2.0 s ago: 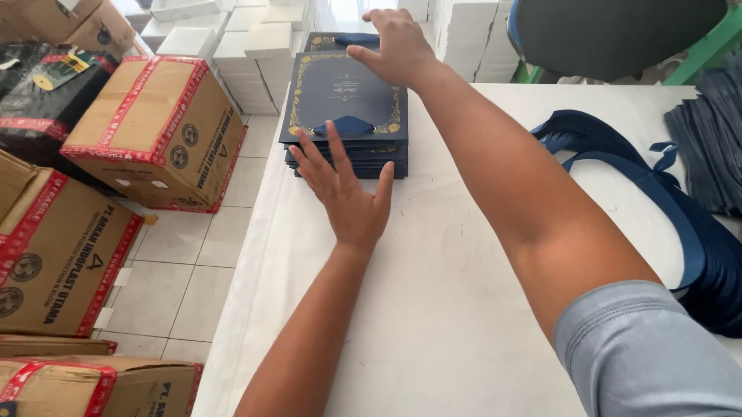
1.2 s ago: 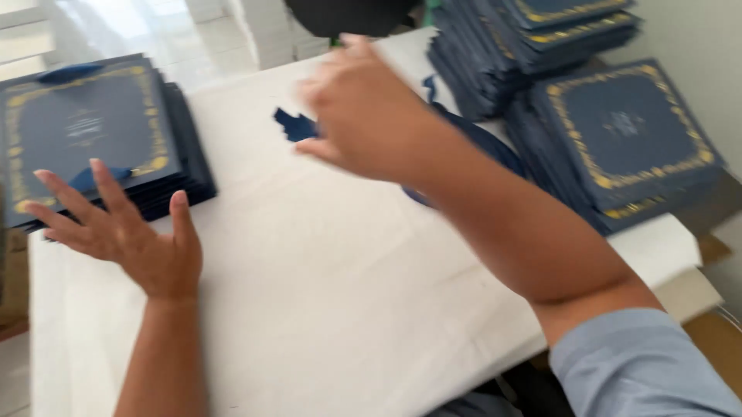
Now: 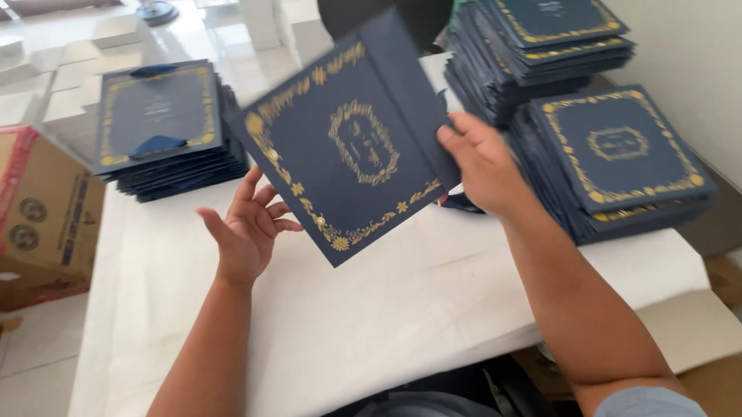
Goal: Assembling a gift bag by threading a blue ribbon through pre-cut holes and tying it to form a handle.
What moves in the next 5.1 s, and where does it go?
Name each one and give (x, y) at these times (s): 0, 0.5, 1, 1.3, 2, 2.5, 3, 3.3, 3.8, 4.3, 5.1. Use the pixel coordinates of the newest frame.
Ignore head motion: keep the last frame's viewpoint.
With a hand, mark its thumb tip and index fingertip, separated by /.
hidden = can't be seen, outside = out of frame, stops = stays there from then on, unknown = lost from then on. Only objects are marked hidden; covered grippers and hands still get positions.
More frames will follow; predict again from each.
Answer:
navy gift bag with gold floral print: (351, 139) (359, 261) (390, 291) (382, 290) (372, 295) (371, 297) (373, 296) (371, 296) (370, 296) (369, 289) (369, 289)
blue satin ribbon: hidden hidden (478, 165) (479, 180) (456, 174) (466, 166) (460, 162) (481, 155) (523, 188) (467, 255) (478, 182)
blue satin ribbon: hidden hidden hidden hidden (481, 167) (484, 169) (447, 175) (448, 183) (458, 177) (432, 171) (432, 171)
left hand: (193, 215)/(267, 163) (320, 218)/(315, 177) (412, 269)/(419, 230) (393, 276)/(391, 239) (436, 224)/(419, 184) (395, 220)/(393, 212) (403, 219)/(405, 206) (417, 226)/(411, 217) (418, 229)/(419, 193) (389, 226)/(381, 222) (360, 218)/(358, 228)
right hand: (438, 132)/(423, 139) (439, 217)/(448, 225) (425, 192)/(420, 197) (455, 172)/(454, 171) (388, 190)/(412, 189) (426, 207)/(422, 195) (420, 219)/(423, 220) (471, 210)/(491, 229) (601, 259)/(582, 271) (380, 223)/(388, 231) (354, 223)/(345, 197)

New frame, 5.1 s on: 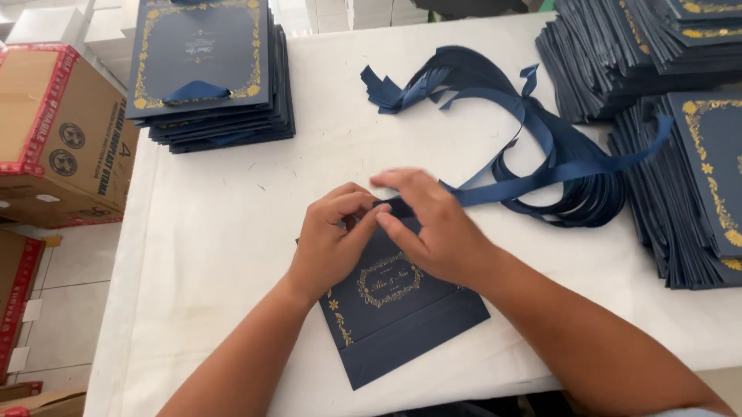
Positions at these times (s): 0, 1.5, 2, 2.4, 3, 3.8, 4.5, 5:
navy gift bag with gold floral print: (392, 287) (392, 287) (392, 287) (392, 287) (392, 287) (392, 287) (392, 287) (391, 303)
blue satin ribbon: (539, 178) (520, 190) (521, 190) (518, 191) (517, 194) (509, 195) (520, 196) (512, 205)
left hand: (388, 206)/(384, 217) (379, 209)/(385, 202) (381, 212)/(384, 205) (378, 213)/(381, 208) (372, 217)/(378, 210) (381, 216)/(387, 212) (387, 203)/(387, 202) (353, 232)/(369, 235)
right hand: (382, 214)/(374, 182) (389, 205)/(387, 210) (393, 208)/(393, 208) (394, 208)/(388, 206) (385, 208)/(384, 210) (387, 214)/(388, 211) (393, 201)/(394, 201) (385, 221)/(393, 222)

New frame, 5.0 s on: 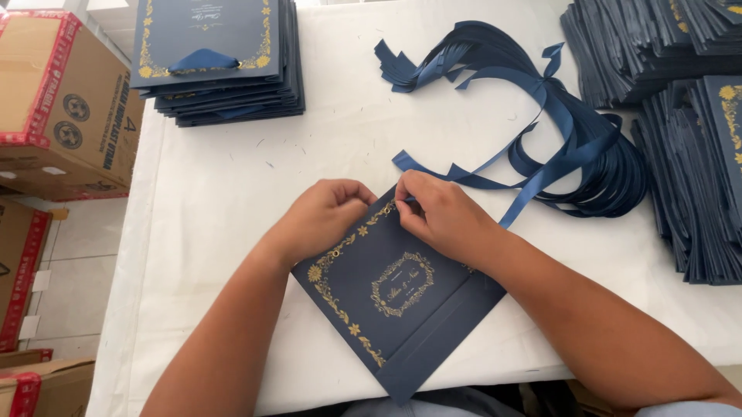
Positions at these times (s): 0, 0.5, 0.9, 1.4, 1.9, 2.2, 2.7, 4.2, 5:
navy gift bag with gold floral print: (401, 286) (403, 286) (403, 286) (401, 284) (410, 287) (409, 288) (411, 289) (427, 287) (444, 267)
blue satin ribbon: (531, 190) (529, 189) (527, 190) (523, 191) (524, 189) (523, 190) (506, 202) (344, 183) (438, 163)
left hand: (364, 212)/(380, 216) (379, 225)/(386, 215) (387, 223)/(385, 211) (386, 218)/(381, 207) (382, 216)/(386, 205) (359, 204)/(370, 197) (369, 214)/(361, 199) (180, 111)/(228, 99) (400, 193)/(398, 179)
right hand: (397, 202)/(405, 203) (394, 209)/(400, 210) (396, 209)/(400, 210) (395, 208)/(401, 211) (407, 184)/(387, 171) (399, 193)/(392, 191) (397, 207)/(398, 183) (426, 217)/(427, 197) (407, 190)/(416, 169)

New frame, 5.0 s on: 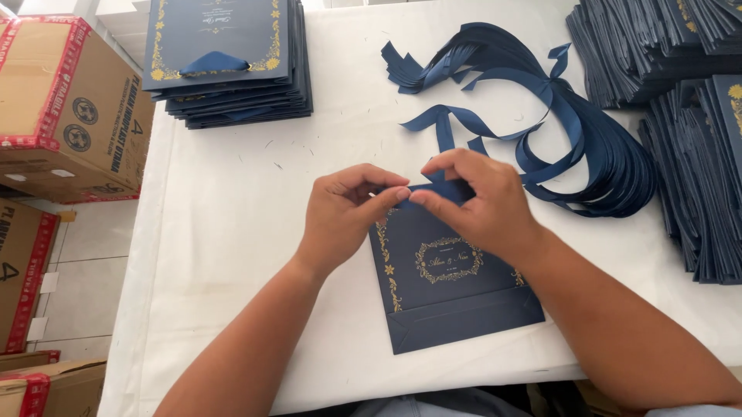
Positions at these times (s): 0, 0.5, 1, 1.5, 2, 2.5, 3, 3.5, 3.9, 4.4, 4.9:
left hand: (409, 192)/(407, 179) (409, 194)/(403, 172) (403, 190)/(405, 182) (399, 189)/(401, 181) (403, 193)/(403, 181) (402, 192)/(405, 186) (400, 199)/(404, 194) (393, 200)/(400, 192) (392, 195)/(400, 181) (399, 188)/(406, 188) (398, 227)/(392, 189)
right hand: (416, 189)/(425, 168) (414, 201)/(403, 167) (413, 185)/(411, 184) (413, 185)/(411, 191) (415, 188)/(412, 189) (413, 189)/(413, 194) (412, 195)/(409, 201) (405, 196)/(402, 190) (410, 188)/(409, 192) (409, 189)/(405, 188) (441, 175)/(440, 176)

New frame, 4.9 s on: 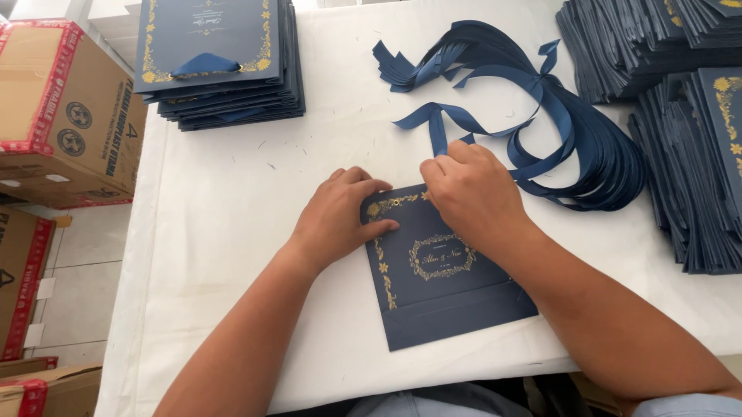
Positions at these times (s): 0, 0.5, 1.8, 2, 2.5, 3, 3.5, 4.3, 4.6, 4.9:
navy gift bag with gold floral print: (446, 261) (437, 270) (440, 268) (441, 268) (441, 266) (439, 263) (445, 267) (367, 301) (367, 301) (375, 305)
blue satin ribbon: (444, 156) (453, 175) (452, 178) (452, 177) (449, 174) (447, 172) (430, 163) (405, 190) (406, 193) (406, 198)
left hand: (392, 226)/(386, 189) (378, 220)/(381, 215) (371, 216)/(391, 216) (373, 221)/(388, 217) (381, 230)/(388, 217) (384, 229)/(386, 215) (368, 230)/(378, 221) (304, 157)/(295, 140) (352, 189)/(332, 191) (343, 199)/(340, 197)
right hand: (433, 173)/(433, 175) (396, 217)/(398, 218) (396, 218)/(401, 222) (391, 221)/(397, 223) (388, 224)/(399, 228) (386, 225)/(396, 229) (399, 249)/(389, 210) (429, 160)/(427, 148) (434, 183)/(475, 213) (432, 191)/(442, 200)

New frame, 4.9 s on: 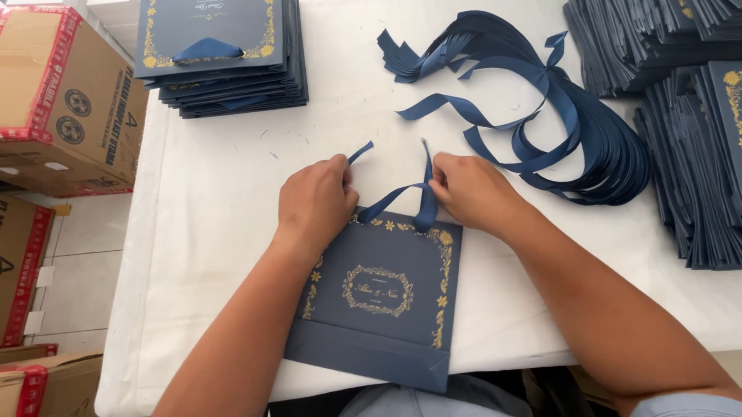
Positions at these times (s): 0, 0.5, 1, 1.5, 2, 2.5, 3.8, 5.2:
navy gift bag with gold floral print: (376, 295) (404, 290) (410, 289) (408, 287) (412, 291) (403, 291) stops
blue satin ribbon: (408, 189) (395, 243) (393, 235) (392, 229) (387, 226) (378, 225) (374, 225) (372, 224)
left hand: (344, 189)/(342, 187) (341, 167)/(344, 131) (365, 178)/(341, 194) (355, 177)/(346, 185) (358, 162)/(353, 164) (342, 126)/(358, 126) (350, 135)/(348, 128) (384, 158)/(360, 129)
right hand: (435, 182)/(445, 191) (437, 134)/(433, 137) (416, 182)/(426, 185) (410, 166)/(424, 170) (392, 167)/(400, 172) (405, 141)/(422, 107) (357, 162)/(349, 121) (359, 153)/(375, 166)

